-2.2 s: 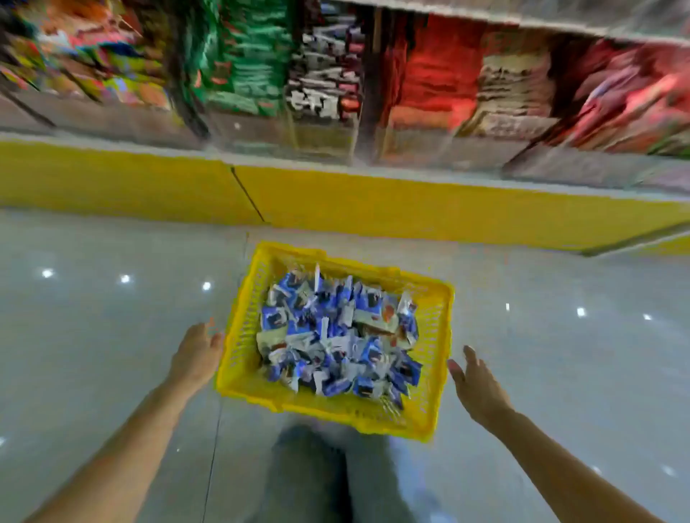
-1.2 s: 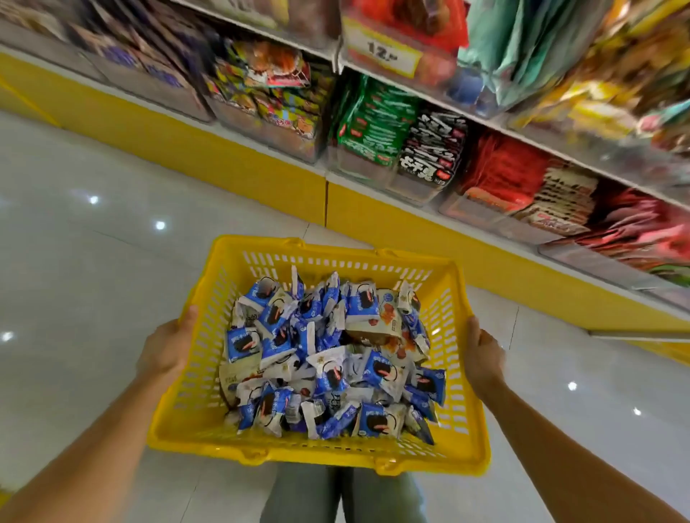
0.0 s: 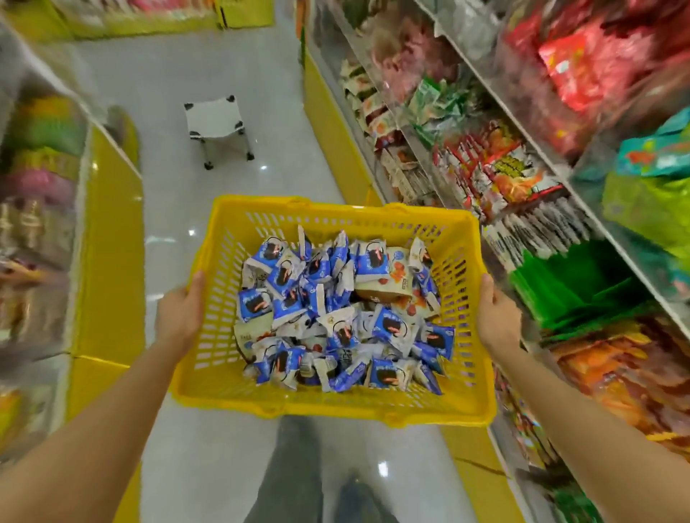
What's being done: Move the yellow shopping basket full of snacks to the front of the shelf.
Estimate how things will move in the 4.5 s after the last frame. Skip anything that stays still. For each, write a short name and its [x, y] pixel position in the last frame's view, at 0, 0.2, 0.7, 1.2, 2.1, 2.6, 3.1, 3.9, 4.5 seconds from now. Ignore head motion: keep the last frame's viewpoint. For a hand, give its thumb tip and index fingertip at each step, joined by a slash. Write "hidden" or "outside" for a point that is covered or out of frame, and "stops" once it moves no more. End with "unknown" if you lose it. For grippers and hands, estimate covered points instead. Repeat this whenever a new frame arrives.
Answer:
yellow shopping basket: [336, 313] [302, 250] [264, 108] [218, 27] outside outside [256, 1] [268, 62] [273, 99]
blue and white cookie packet: [341, 329] [304, 264] [266, 119] [222, 35] outside outside [252, 3] [264, 64] [269, 101]
left hand: [199, 270]/[205, 300] [172, 221]/[183, 252] [155, 100]/[165, 128] [127, 23]/[133, 45] outside outside outside [264, 40]/[260, 51] [264, 74]/[263, 82]
right hand: [490, 273]/[478, 300] [439, 200]/[431, 241] [364, 65]/[366, 91] outside/[299, 10] outside outside/[267, 8] [306, 14]/[296, 29] [294, 76]/[284, 83] [299, 116]/[293, 125]

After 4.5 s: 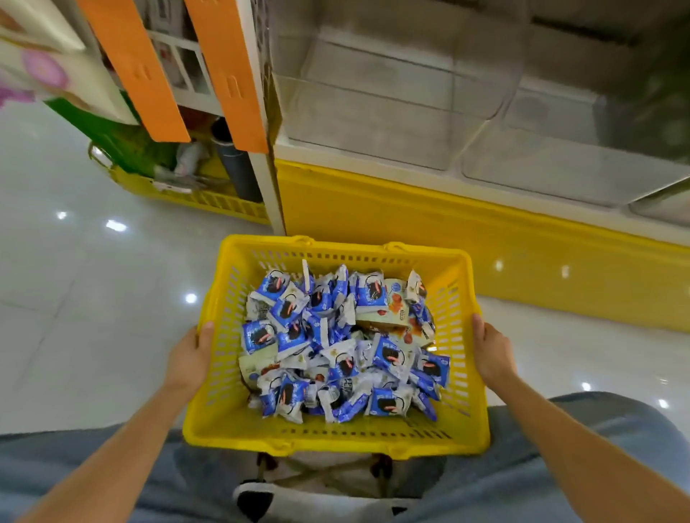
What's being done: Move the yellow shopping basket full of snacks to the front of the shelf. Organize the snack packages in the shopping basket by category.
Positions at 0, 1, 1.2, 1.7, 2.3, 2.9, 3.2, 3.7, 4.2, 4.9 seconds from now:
blue and white cookie packet: [342, 361] [339, 362] [337, 358] [336, 348] [295, 375] [235, 359] [240, 358] [245, 345] [239, 353] [293, 362]
blue and white cookie packet: hidden [301, 383] [300, 380] [289, 381] [271, 373] [211, 359] [218, 355] [224, 343] [217, 353] [275, 359]
blue and white cookie packet: hidden hidden hidden hidden hidden [297, 385] [302, 393] [353, 361] [402, 331] [402, 331]
left hand: [207, 319]/[212, 333] [309, 386]/[304, 362] [307, 394]/[305, 357] [288, 390]/[277, 364] [274, 348]/[287, 346] [242, 348]/[245, 330] [242, 347]/[246, 327] [251, 336]/[246, 311] [246, 344]/[242, 324] [296, 347]/[285, 341]
right hand: [474, 314]/[469, 338] [346, 365]/[354, 326] [341, 361]/[347, 328] [335, 351]/[348, 347] [299, 373]/[303, 384] [287, 400]/[301, 369] [295, 389]/[300, 365] [363, 321]/[361, 303] [327, 397]/[322, 374] [362, 378]/[356, 355]

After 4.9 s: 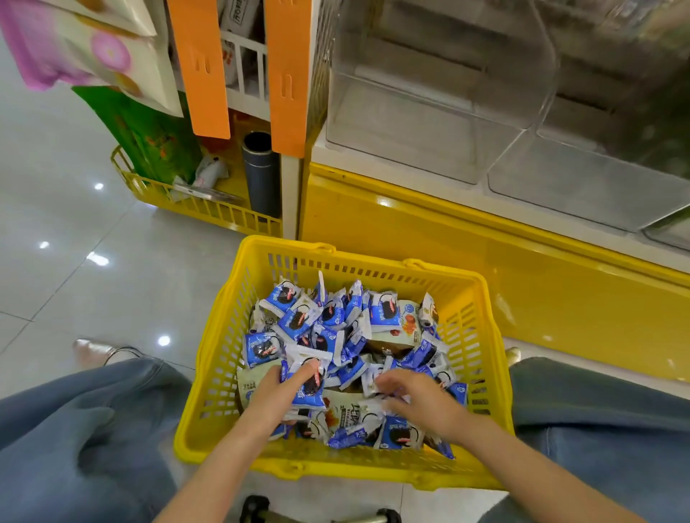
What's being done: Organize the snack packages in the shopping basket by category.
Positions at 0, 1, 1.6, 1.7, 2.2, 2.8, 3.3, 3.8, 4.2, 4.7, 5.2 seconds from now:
blue and white cookie packet: [307, 375] [403, 350] [393, 351] [393, 351] [393, 351] [393, 351] [393, 351] [393, 351] [393, 351] hidden hidden
blue and white cookie packet: [423, 350] [432, 326] [431, 327] [431, 327] [431, 327] [431, 327] [431, 327] [431, 327] [431, 327] [431, 327] hidden
blue and white cookie packet: [270, 418] [270, 418] [264, 411] [264, 412] [264, 380] [247, 358] [264, 369] [258, 385] hidden hidden hidden
blue and white cookie packet: hidden hidden [321, 341] [321, 341] [321, 341] [324, 338] [315, 339] [246, 360] [254, 365] [305, 343] [411, 306]
blue and white cookie packet: hidden hidden hidden hidden hidden [300, 425] [300, 425] [300, 425] [298, 420] [349, 360] [459, 308]
left hand: [314, 355]/[296, 354] [391, 339]/[390, 319] [209, 346]/[218, 358] [210, 346]/[219, 355] [211, 360]/[209, 346] [255, 355]/[252, 342] [281, 363]/[263, 352] [274, 361]/[268, 343] [281, 369]/[263, 346] [319, 343]/[309, 327] [416, 301]/[403, 278]
right hand: [380, 401]/[372, 377] [438, 329]/[433, 307] [255, 423]/[263, 379] [248, 431]/[261, 384] [268, 376]/[263, 358] [313, 345]/[329, 317] [320, 337]/[319, 319] [318, 399]/[316, 388] [292, 408]/[300, 402] [371, 350]/[372, 360] [452, 308]/[465, 285]

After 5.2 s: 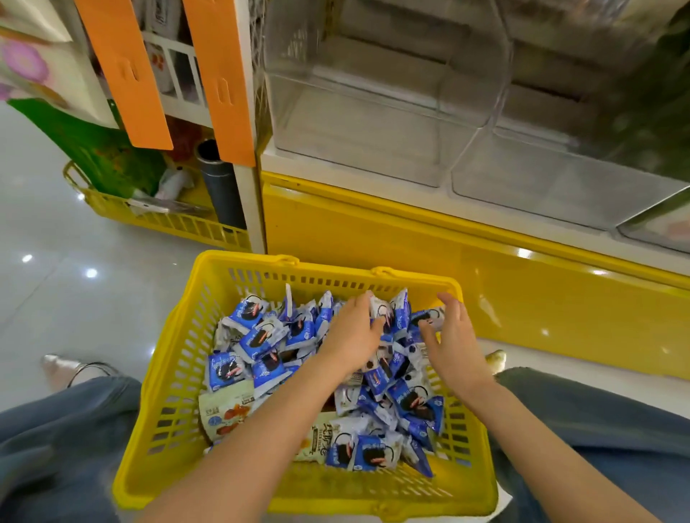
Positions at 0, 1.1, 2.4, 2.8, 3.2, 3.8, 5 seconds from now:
blue and white cookie packet: [262, 338] [273, 348] [171, 361] [177, 357] [122, 358] [129, 346] hidden
blue and white cookie packet: hidden hidden [253, 390] [207, 370] [145, 365] [154, 359] [404, 314]
blue and white cookie packet: hidden hidden hidden hidden [250, 352] [270, 342] [423, 297]
left hand: [382, 314]/[371, 288] [151, 375]/[148, 354] [178, 363]/[173, 349] [190, 358]/[211, 347] [156, 362]/[167, 339] [167, 355]/[175, 336] [412, 320]/[384, 303]
right hand: [421, 319]/[434, 293] [284, 356]/[289, 347] [262, 366]/[251, 387] [219, 368]/[208, 360] [253, 335]/[247, 326] [260, 339]/[281, 346] [423, 310]/[443, 290]

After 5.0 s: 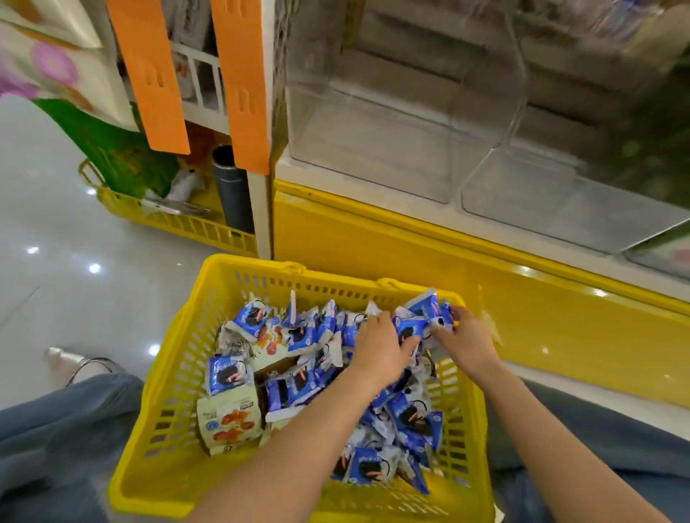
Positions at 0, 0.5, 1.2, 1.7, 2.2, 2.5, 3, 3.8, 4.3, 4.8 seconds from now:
blue and white cookie packet: [429, 311] [435, 326] stops
blue and white cookie packet: [251, 318] [251, 318] [256, 325] [214, 312] [136, 329] [130, 332] [180, 346] [125, 318] [138, 330] [181, 347]
blue and white cookie packet: hidden hidden hidden hidden [227, 331] [228, 328] [182, 321] [158, 331] [172, 347] [193, 353]
blue and white cookie packet: [229, 374] [229, 374] [229, 374] [229, 374] [229, 374] [229, 374] [227, 378] [224, 384] [225, 407] [224, 363]
left hand: [418, 333]/[390, 315] [323, 324]/[317, 295] [175, 347]/[181, 354] [149, 331]/[153, 329] [150, 324]/[148, 322] [136, 325]/[140, 316] [165, 318]/[204, 313] [162, 322]/[180, 316] [182, 338]/[188, 328] [209, 345]/[214, 333]
right hand: [428, 324]/[449, 304] [372, 317]/[367, 295] [264, 333]/[248, 298] [212, 298]/[223, 302] [226, 323]/[240, 316] [232, 327]/[236, 340] [203, 332]/[178, 306] [229, 379]/[243, 380] [226, 407]/[237, 387] [231, 365]/[232, 350]

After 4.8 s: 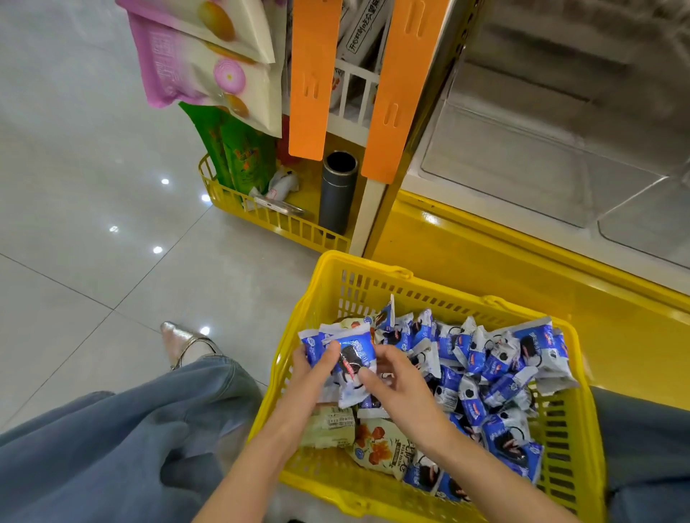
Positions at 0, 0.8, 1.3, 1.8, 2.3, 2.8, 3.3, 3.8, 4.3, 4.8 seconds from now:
blue and white cookie packet: [354, 364] [346, 366] [518, 495] [519, 515] hidden hidden hidden hidden hidden hidden
blue and white cookie packet: [383, 318] [387, 318] [530, 444] hidden hidden hidden hidden hidden hidden hidden
blue and white cookie packet: hidden hidden [376, 398] [374, 396] [373, 394] [360, 385] [360, 393] [349, 383] [399, 438] [352, 382]
blue and white cookie packet: hidden hidden hidden hidden [421, 361] [421, 361] [420, 364] [420, 367] [403, 406] [340, 358]
left hand: [344, 345]/[330, 332] [355, 356]/[322, 332] [535, 486]/[472, 424] [427, 395]/[426, 375] [287, 351]/[289, 371] [313, 350]/[308, 329] [369, 391]/[363, 378] [363, 375]/[351, 361] [415, 397]/[403, 389] [349, 347]/[335, 342]
right hand: [355, 367]/[354, 351] [390, 313]/[392, 314] [528, 451]/[526, 448] [476, 412]/[460, 386] [363, 415]/[361, 377] [363, 374]/[359, 372] [415, 334]/[412, 322] [420, 365]/[433, 344] [397, 363]/[393, 365] [390, 326]/[422, 316]

